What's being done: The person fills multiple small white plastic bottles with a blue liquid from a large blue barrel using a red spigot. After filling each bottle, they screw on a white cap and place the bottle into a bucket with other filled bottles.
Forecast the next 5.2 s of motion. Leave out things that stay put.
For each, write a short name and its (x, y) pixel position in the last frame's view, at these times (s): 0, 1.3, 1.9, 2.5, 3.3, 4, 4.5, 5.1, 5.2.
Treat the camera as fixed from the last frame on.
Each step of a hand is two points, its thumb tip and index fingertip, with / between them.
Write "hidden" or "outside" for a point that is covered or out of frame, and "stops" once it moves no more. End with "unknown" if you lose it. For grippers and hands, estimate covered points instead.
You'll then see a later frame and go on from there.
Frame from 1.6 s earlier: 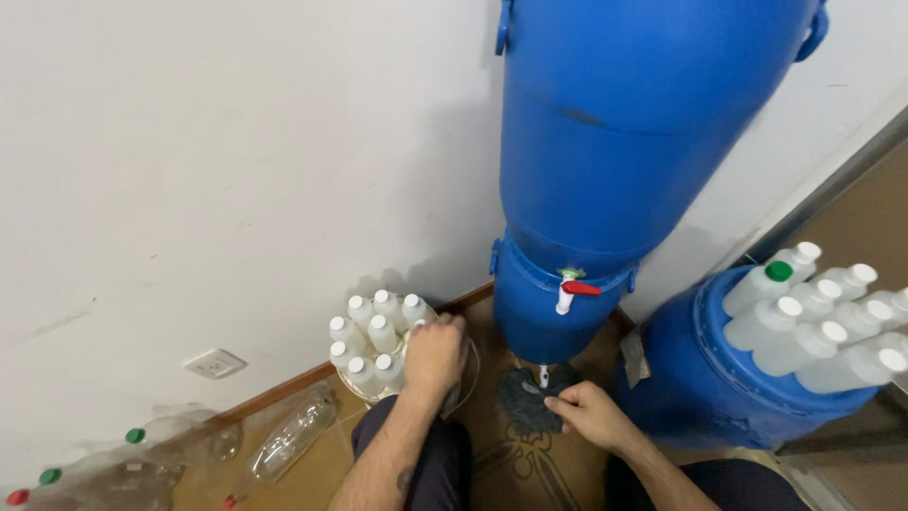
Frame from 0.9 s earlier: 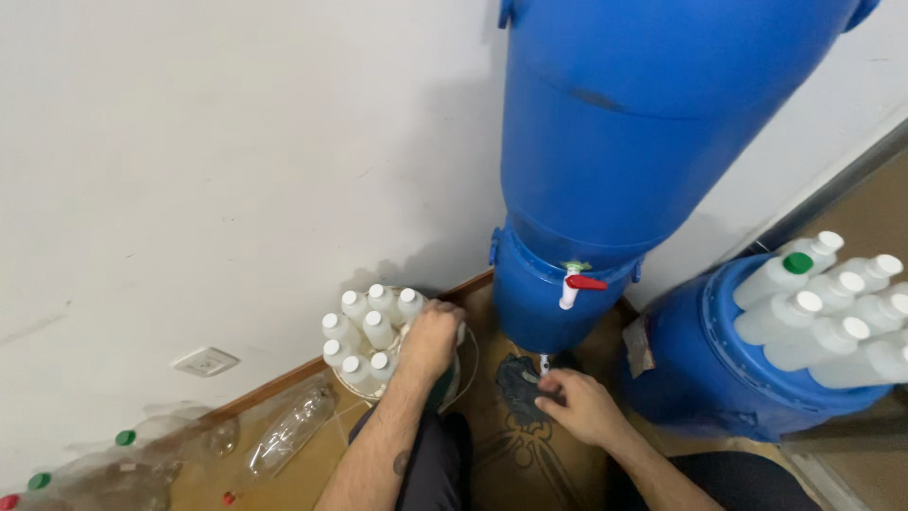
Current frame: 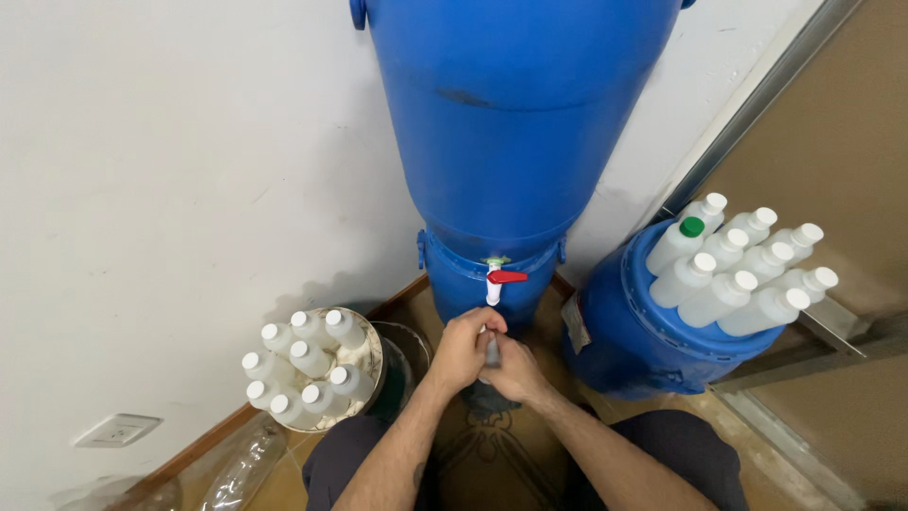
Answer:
small white plastic bottle: (490, 352) (487, 318) stops
left hand: (491, 338)/(505, 332) (498, 340)/(488, 306) stops
right hand: (467, 369)/(480, 346) (484, 312)/(507, 281) (500, 288)/(523, 294) (495, 292)/(516, 316) (501, 415)/(530, 408) (500, 412)/(529, 408) (501, 411)/(521, 411) stops

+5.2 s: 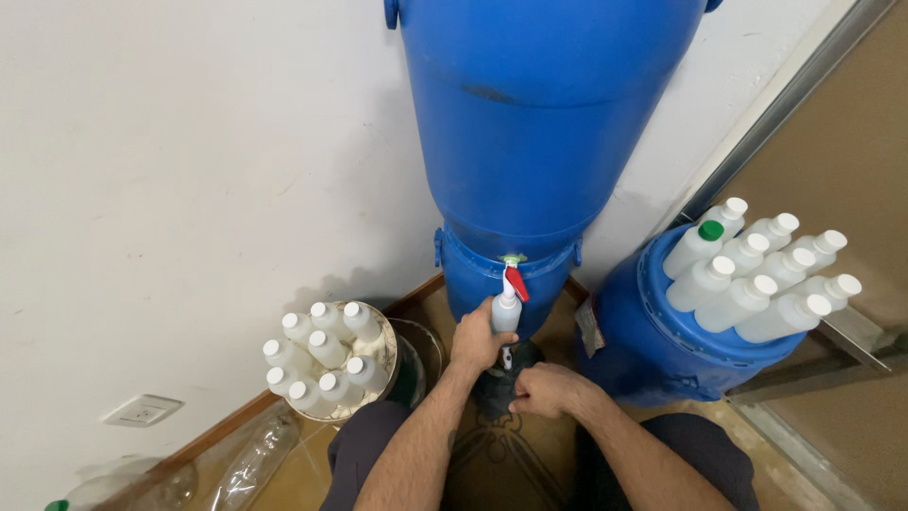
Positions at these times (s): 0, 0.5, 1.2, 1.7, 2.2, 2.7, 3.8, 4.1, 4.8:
right hand: (510, 407)/(528, 408) (511, 409)/(540, 406) (513, 408)/(539, 405) (515, 406)/(535, 406) (514, 404)/(535, 404) (513, 404)/(534, 405) (515, 378)/(519, 379) (514, 375)/(515, 374) (523, 343)/(522, 327)

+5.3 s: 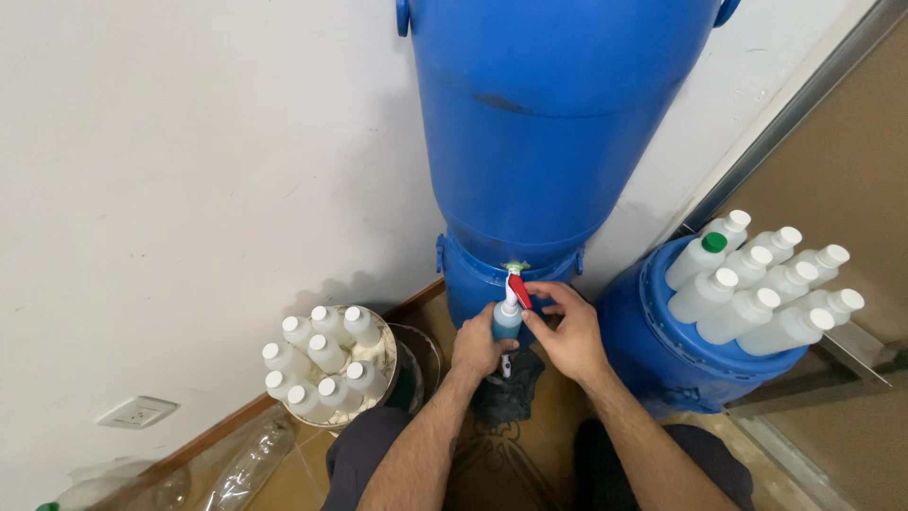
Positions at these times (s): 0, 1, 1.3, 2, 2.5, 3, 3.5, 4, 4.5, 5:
small white plastic bottle: (506, 321) (511, 320) (508, 319) (535, 359) (532, 355) (530, 361) (529, 369) (534, 361) (541, 358) (531, 360)
left hand: (519, 343)/(504, 311) (520, 342)/(506, 310) (519, 340)/(505, 308) (531, 375)/(542, 336) (498, 337)/(503, 333) (547, 359)/(538, 338) (544, 373)/(557, 344) (540, 356)/(540, 341) (546, 358)/(533, 339) (536, 343)/(519, 327)
right hand: (524, 309)/(527, 283) (538, 288)/(529, 275) (538, 294)/(524, 277) (524, 381)/(533, 326) (518, 365)/(522, 332) (505, 378)/(514, 331) (507, 384)/(510, 349) (506, 376)/(514, 342) (511, 375)/(522, 334) (513, 376)/(520, 335)

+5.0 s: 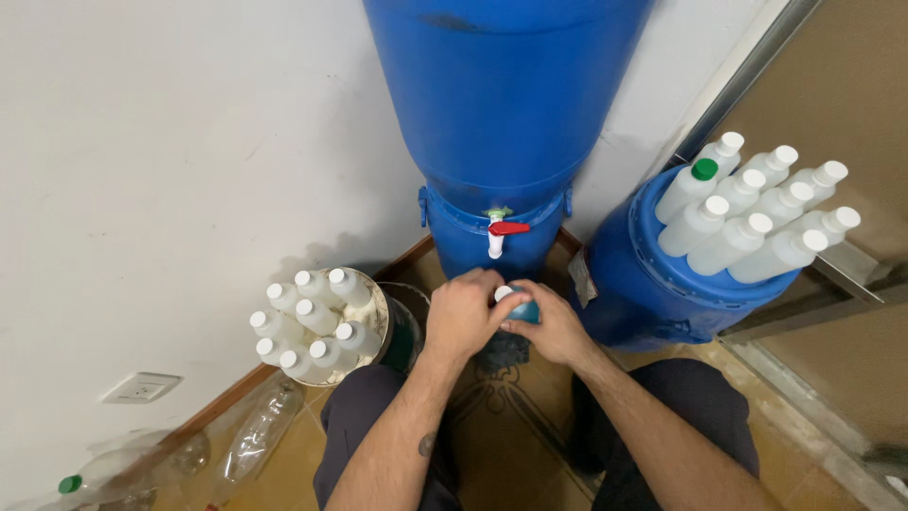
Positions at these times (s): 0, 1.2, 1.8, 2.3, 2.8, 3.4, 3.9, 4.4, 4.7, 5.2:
small white plastic bottle: (521, 308) (380, 300) (359, 306) stops
small white plastic bottle: (350, 288) (350, 288) (350, 288) (410, 296) (486, 307) (487, 313) (495, 290) (492, 280) stops
white bottle cap: (504, 294) (365, 283) hidden hidden (349, 302) stops
white bottle cap: (338, 275) (338, 275) (338, 275) hidden hidden hidden hidden (478, 319) stops
left hand: (521, 291)/(504, 277) (375, 288)/(365, 283) (358, 302)/(339, 294) (332, 282)/(351, 273) (480, 287)/(483, 273) (484, 272)/(498, 273) (463, 275)/(474, 280) (476, 268)/(489, 298) (478, 260)/(489, 293) (480, 261)/(490, 294)
right hand: (503, 325)/(508, 284) (499, 349)/(500, 322) (507, 355)/(507, 330) (509, 355)/(511, 333) (494, 322)/(497, 279) (472, 329)/(482, 305) (481, 301)/(494, 275) (488, 260)/(512, 234) (499, 234)/(505, 223) (485, 243)/(510, 268)

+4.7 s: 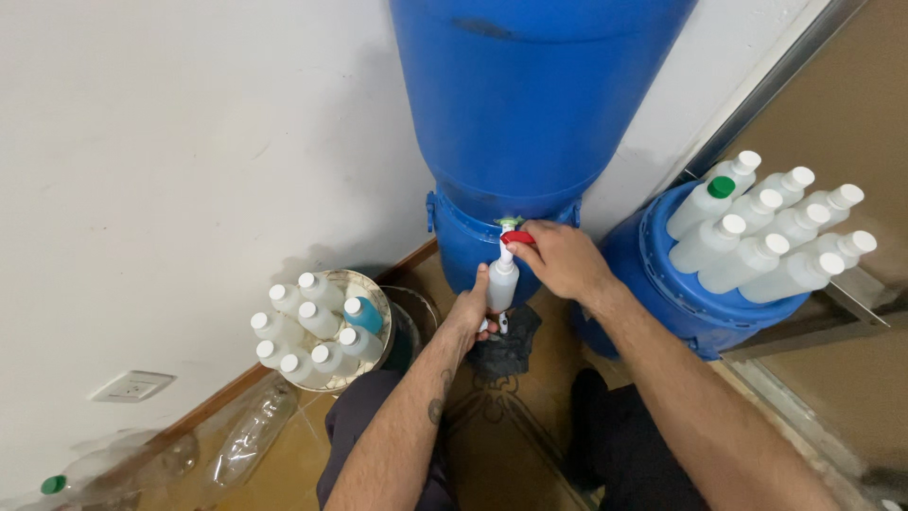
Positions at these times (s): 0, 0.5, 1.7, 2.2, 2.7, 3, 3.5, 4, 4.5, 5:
right hand: (510, 243)/(516, 232) (496, 250)/(518, 277) (546, 348)/(556, 350) (539, 355)/(550, 356) stops

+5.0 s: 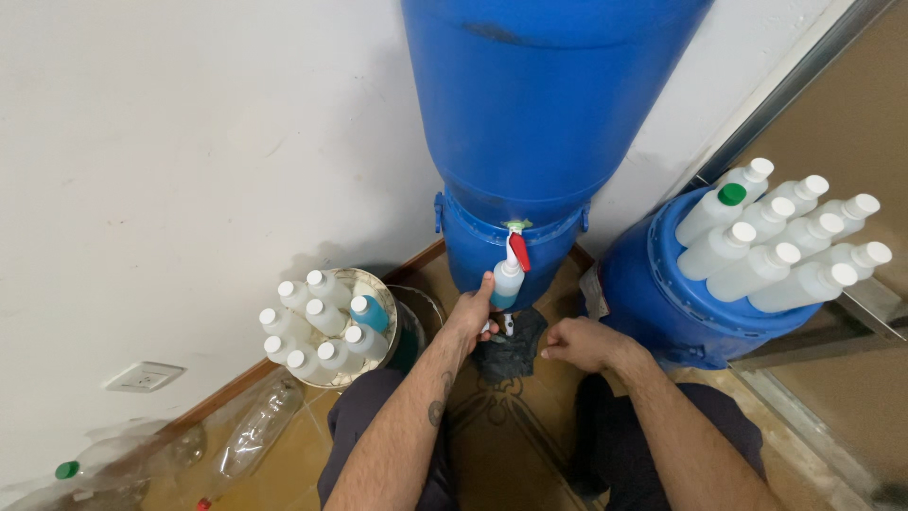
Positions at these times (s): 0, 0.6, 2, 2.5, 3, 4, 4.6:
small white plastic bottle: (506, 284) (507, 285) (507, 285) (509, 283) (510, 284) (512, 284) (521, 302)
white bottle cap: (485, 326) (487, 327) (486, 327) (488, 326) (490, 327) (492, 325) (503, 319)
left hand: (490, 272)/(496, 296) (489, 278)/(495, 297) (490, 277)/(496, 296) (493, 278)/(500, 298) (496, 276)/(505, 297) (500, 304)/(510, 305) (485, 290)/(496, 285)
right hand: (543, 357)/(555, 360) (542, 358)/(554, 360) (542, 345)/(541, 341) (536, 289)/(530, 271) (516, 262)/(529, 268) (503, 308)/(510, 263) (508, 319)/(510, 280)

